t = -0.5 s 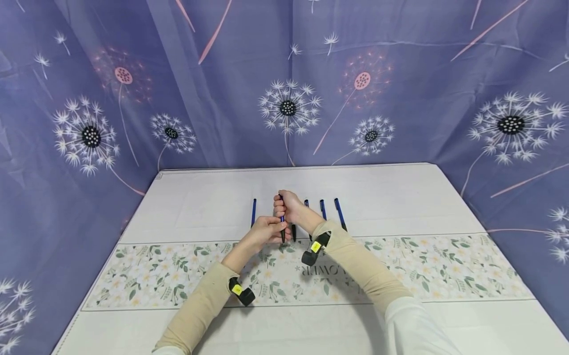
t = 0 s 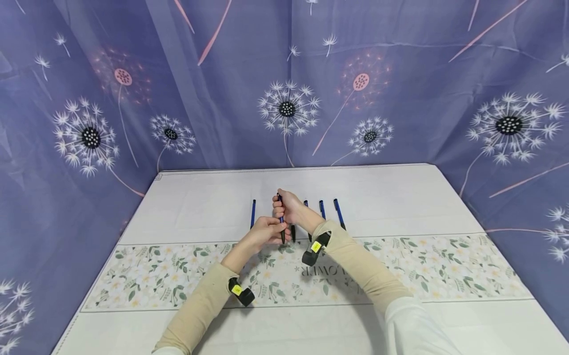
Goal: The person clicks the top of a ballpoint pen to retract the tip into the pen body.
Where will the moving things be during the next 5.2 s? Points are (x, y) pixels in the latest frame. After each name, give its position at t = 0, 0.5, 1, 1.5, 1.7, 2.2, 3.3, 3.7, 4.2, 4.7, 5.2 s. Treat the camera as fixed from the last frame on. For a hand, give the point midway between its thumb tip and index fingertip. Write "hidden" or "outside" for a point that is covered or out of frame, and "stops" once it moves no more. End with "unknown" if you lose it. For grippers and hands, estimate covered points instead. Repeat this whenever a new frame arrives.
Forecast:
blue ballpoint pen: (282, 219) (280, 219) (277, 217) (276, 218) (277, 218) (277, 219) (272, 219) (272, 220) (272, 220) (269, 220) (268, 216)
left hand: (290, 227) (288, 227) (284, 224) (284, 226) (284, 225) (282, 224) (277, 227) (275, 227) stops

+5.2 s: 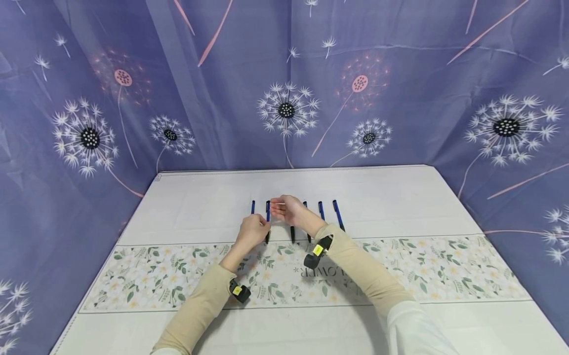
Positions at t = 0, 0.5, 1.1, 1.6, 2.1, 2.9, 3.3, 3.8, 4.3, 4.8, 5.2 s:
white pen with black grip: (293, 231) (293, 231) (293, 231) (293, 231) (293, 231) (292, 224) (291, 223) (290, 223) (290, 222) (293, 219) (294, 217)
left hand: (271, 225) (275, 221) (285, 221) (289, 223) (291, 227) (296, 232) (296, 233) (294, 234) (294, 235) (297, 231) (299, 230)
right hand: (276, 201) (279, 197) (286, 195) (292, 192) (298, 192) (296, 197) (297, 198) (299, 201) (296, 202) (294, 201) (292, 198)

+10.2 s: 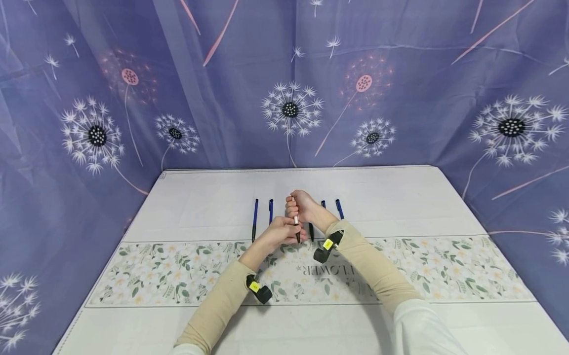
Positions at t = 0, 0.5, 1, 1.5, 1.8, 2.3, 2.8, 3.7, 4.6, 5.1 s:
left hand: (305, 228) (304, 227) (301, 224) (301, 223) (299, 223) (298, 225) (295, 225) (293, 227) (299, 216) (309, 219)
right hand: (294, 197) (293, 194) (290, 193) (292, 195) (294, 195) (294, 196) (292, 201) (293, 205) (312, 195) (322, 197)

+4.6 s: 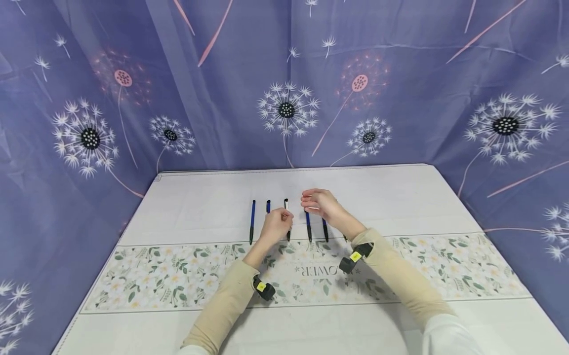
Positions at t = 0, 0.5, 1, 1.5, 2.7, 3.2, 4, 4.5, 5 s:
left hand: (296, 217) (306, 219) (312, 226) (317, 233) (311, 231) (312, 231) (316, 230) stops
right hand: (310, 195) (320, 198) (323, 200) (321, 202) (317, 201) (314, 201) (312, 200) (309, 198) (306, 197)

